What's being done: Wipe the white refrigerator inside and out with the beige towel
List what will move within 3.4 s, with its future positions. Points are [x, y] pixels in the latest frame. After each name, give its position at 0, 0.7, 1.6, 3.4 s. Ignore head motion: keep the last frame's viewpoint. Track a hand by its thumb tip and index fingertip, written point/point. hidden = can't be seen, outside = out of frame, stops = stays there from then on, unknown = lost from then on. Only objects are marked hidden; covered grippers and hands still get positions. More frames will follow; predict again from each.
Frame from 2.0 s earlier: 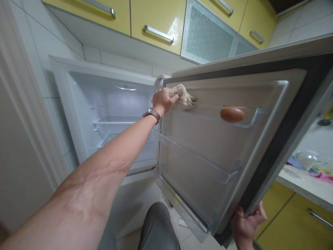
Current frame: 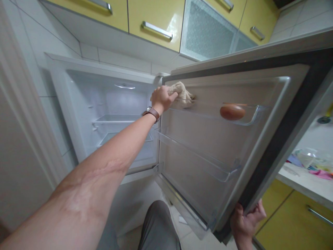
beige towel with brown pattern: [182, 94] [182, 95] [182, 96] [200, 46]
white refrigerator door: [219, 144] [218, 144] [215, 144] [210, 141]
left hand: [175, 94]/[171, 96] [175, 94]/[171, 96] [178, 94]/[174, 99] [200, 93]/[207, 90]

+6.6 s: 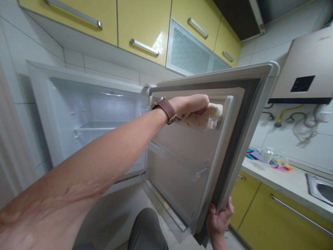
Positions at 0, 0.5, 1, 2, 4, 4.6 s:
beige towel with brown pattern: hidden hidden [236, 57] [188, 115] [116, 188] [117, 208]
white refrigerator door: [190, 149] [190, 150] [189, 148] [191, 149] [180, 140] [180, 140]
right hand: [211, 205]/[230, 199] [211, 205]/[230, 199] [213, 202]/[231, 196] [215, 196]/[231, 190] [197, 225]/[197, 228] [123, 203]/[126, 197]

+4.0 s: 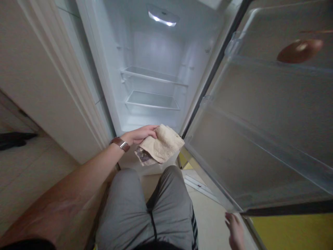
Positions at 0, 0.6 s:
beige towel with brown pattern: [160, 145] [159, 162]
left hand: [157, 140]/[165, 132] [160, 150]/[164, 147]
right hand: [229, 206]/[224, 206] [165, 160]/[164, 154]

